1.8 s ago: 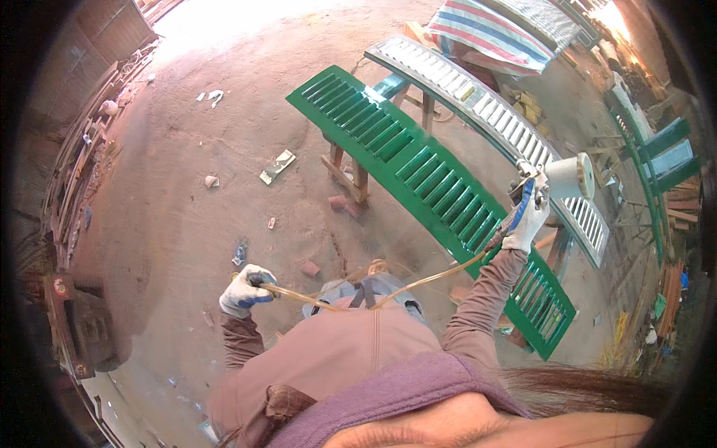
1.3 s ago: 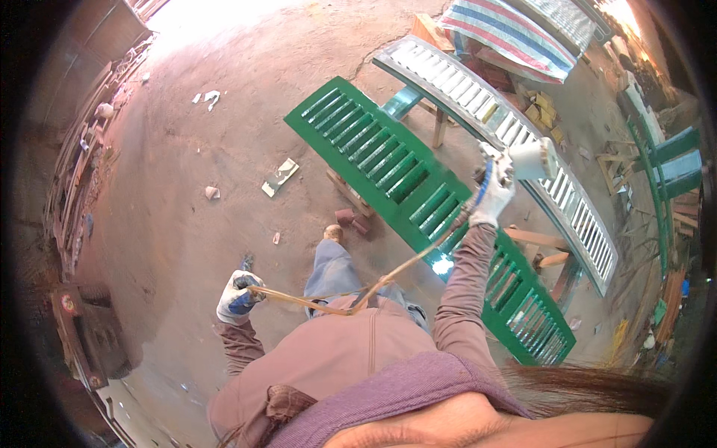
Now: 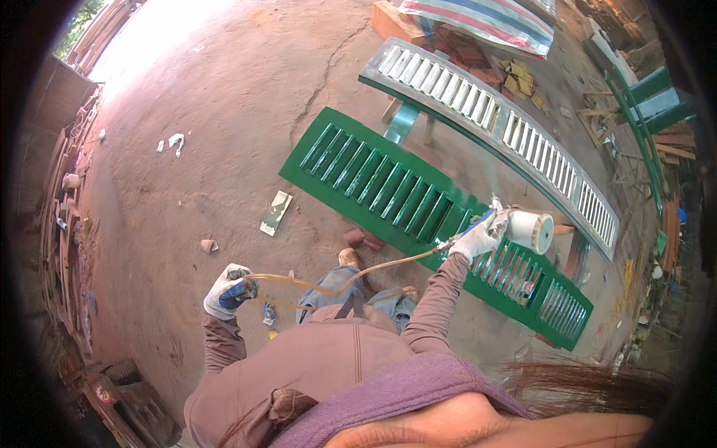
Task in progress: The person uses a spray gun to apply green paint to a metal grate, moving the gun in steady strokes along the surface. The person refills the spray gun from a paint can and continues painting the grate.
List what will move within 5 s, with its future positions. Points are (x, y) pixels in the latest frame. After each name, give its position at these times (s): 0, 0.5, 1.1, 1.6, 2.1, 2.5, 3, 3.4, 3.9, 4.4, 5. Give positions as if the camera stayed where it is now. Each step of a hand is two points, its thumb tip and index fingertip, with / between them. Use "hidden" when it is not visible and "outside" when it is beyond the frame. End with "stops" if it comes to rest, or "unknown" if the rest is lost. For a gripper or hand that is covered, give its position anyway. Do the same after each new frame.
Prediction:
spray gun with white cup: (507, 223) (450, 153) (451, 153) (539, 248) (571, 289) (535, 232) (550, 249) (580, 291) (597, 314) (579, 274) (603, 313)
round white cup lid: (543, 234) (490, 147) (491, 149) (567, 258) (591, 303) (566, 233) (575, 255) (597, 301) (611, 326) (599, 274) (615, 323)
yellow air hose: (338, 291) (314, 288) (329, 292) (410, 315) (466, 329) (436, 344) (448, 343) (502, 350) (535, 346) (518, 367) (547, 349)
left hand: (239, 279)/(244, 272) (224, 295)/(230, 288) (233, 281)/(241, 276) (314, 283)/(318, 275) (379, 318)/(376, 310) (353, 325)/(354, 315) (371, 328)/(372, 326) (448, 339)/(446, 335) (488, 350)/(479, 352) (481, 356)/(472, 360) (515, 347)/(503, 352)
right hand: (493, 212)/(503, 210) (429, 150)/(441, 141) (432, 152)/(442, 143) (527, 241)/(535, 237) (564, 278)/(569, 276) (525, 228)/(532, 222) (542, 244)/(548, 238) (574, 285)/(579, 281) (596, 304)/(598, 303) (574, 278)/(576, 272) (601, 306)/(603, 304)

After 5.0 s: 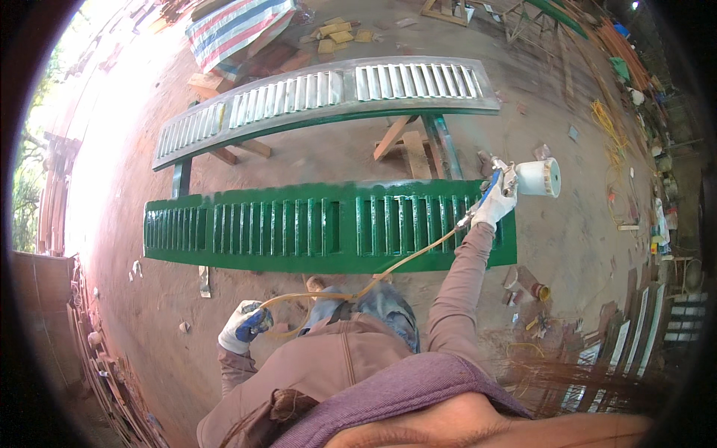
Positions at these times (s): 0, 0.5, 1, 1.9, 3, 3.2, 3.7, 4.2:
spray gun with white cup: (515, 178) (524, 173) (523, 169) (403, 142) (471, 231) (439, 215) (369, 165) (375, 214)
round white cup lid: (553, 177) (561, 171) (560, 166) (432, 109) (523, 206) (487, 180) (389, 113) (400, 154)
yellow air hose: (355, 297) (373, 290) (380, 292) (362, 322) (333, 355) (324, 354) (309, 347) (336, 358)
left hand: (260, 310)/(262, 319) (278, 301)/(280, 309) (279, 301)/(282, 306) (275, 328)/(280, 323) (275, 326)/(283, 321) (270, 334)/(277, 326) (265, 347)/(267, 337) (286, 332)/(290, 326)
right hand: (499, 172)/(507, 166) (508, 171)/(516, 164) (510, 166)/(516, 160) (387, 157)/(391, 142) (450, 240)/(462, 221) (420, 227)/(431, 205) (355, 184)/(362, 170) (364, 242)/(364, 220)

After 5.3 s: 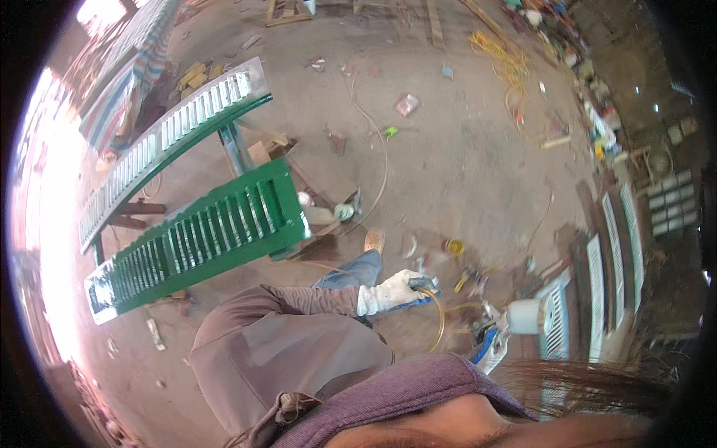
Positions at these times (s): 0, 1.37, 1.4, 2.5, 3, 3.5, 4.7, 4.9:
spray gun with white cup: (506, 323) (457, 1) outside (298, 15) outside outside outside outside
round white cup lid: (542, 316) outside outside (305, 14) outside outside outside outside
yellow air hose: (441, 319) (435, 42) (427, 38) (371, 5) outside hidden hidden hidden
left hand: (431, 294)/(436, 290) (410, 38)/(407, 35) (401, 38)/(398, 35) (306, 15)/(293, 18) (298, 9)/(289, 14) outside outside outside
right hand: (496, 327)/(500, 321) (461, 10)/(457, 3) (451, 4)/outside outside outside outside outside outside

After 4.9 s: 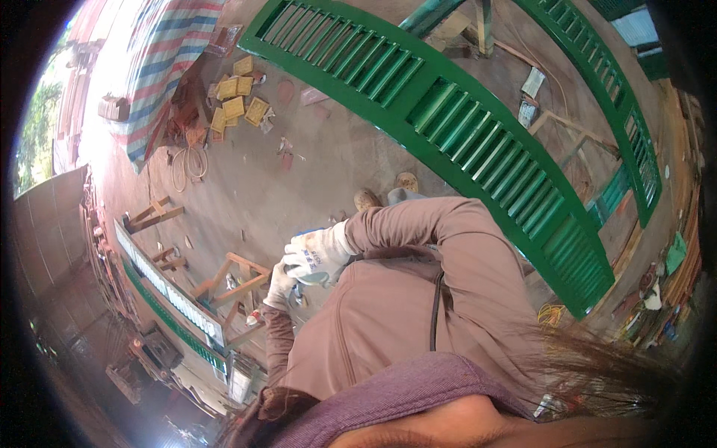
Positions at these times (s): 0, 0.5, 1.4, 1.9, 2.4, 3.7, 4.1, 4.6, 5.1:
spray gun with white cup: (300, 273) (305, 240) (325, 244) (351, 223) (358, 213) (381, 187) (378, 191) stops
round white cup lid: (314, 269) (323, 238) (316, 230) (342, 220) (349, 211) (372, 180) stops
yellow air hose: hidden (322, 302) (277, 253) (307, 259) (322, 238) (325, 229) (330, 222) stops
white container of green paint: (433, 107) (433, 107) (433, 107) (433, 107) (449, 98) (415, 191) (402, 192) (385, 192) (379, 192)
left hand: (304, 268)/(302, 256) (309, 249)/(302, 238) (317, 251)/(312, 229) (345, 232)/(335, 221) (355, 217)/(344, 212) (373, 191)/(364, 180) (370, 195)/(363, 182) stops
right hand: (322, 279)/(296, 268) (331, 255)/(307, 236) (309, 243)/(318, 211) (440, 137)/(441, 149) (474, 105)/(470, 107) (444, 214)/(451, 207) (431, 214)/(445, 206) (408, 217)/(428, 210) (402, 220)/(419, 213)

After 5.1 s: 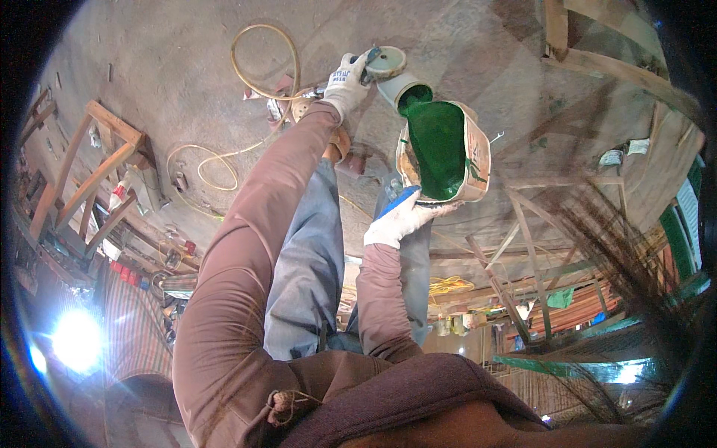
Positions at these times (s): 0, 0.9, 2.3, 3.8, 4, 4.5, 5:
spray gun with white cup: (389, 86) (389, 88) (366, 120) (86, 378) (63, 340) hidden hidden
round white cup lid: (385, 62) (385, 65) (353, 92) hidden hidden hidden hidden
yellow air hose: (271, 99) (274, 99) (266, 136) (182, 355) (158, 339) (123, 334) (68, 309)
white container of green paint: (444, 152) (446, 154) (601, 107) hidden hidden hidden hidden
left hand: (369, 80)/(372, 52) (369, 80)/(374, 52) (340, 117)/(335, 85) (113, 387)/(82, 350) (76, 350)/(58, 318) unknown
right hand: (419, 191)/(458, 202) (422, 190)/(444, 191) (593, 129)/(587, 117) unknown

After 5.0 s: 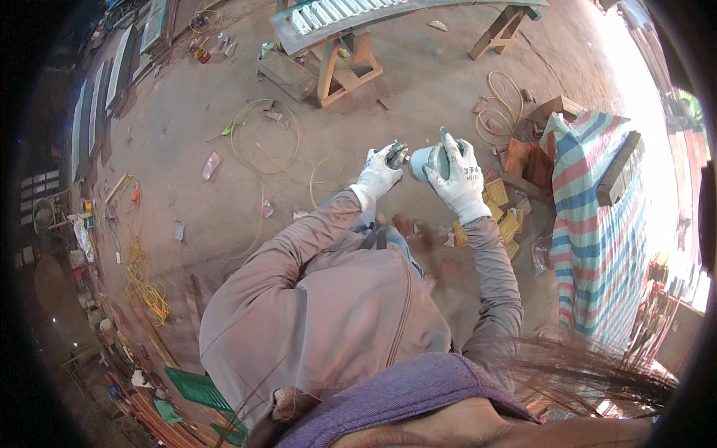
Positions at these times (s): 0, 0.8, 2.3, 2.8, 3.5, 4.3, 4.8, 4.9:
spray gun with white cup: (408, 160) (443, 88) (476, 61) (484, 68) (423, 72) (329, 98) (277, 79) (268, 79)
round white cup lid: (441, 162) (474, 75) (503, 46) (519, 64) (448, 47) (343, 72) (280, 48) (266, 38)
yellow air hose: (313, 179) (300, 107) (417, 99) (423, 95) (392, 135) (245, 130) (223, 111) (219, 110)
left hand: (396, 171)/(401, 147) (435, 96)/(439, 79) (476, 69)/(465, 55) (482, 78)/(484, 66) (432, 85)/(414, 73) (331, 110)/(325, 96) (281, 89)/(274, 80) (269, 89)/(261, 82)
right hand: (428, 172)/(443, 134) (462, 81)/(473, 61) (491, 42)/(496, 28) (520, 78)/(508, 59) (440, 52)/(436, 35) (351, 91)/(324, 77) (285, 57)/(267, 51) (270, 40)/(257, 32)

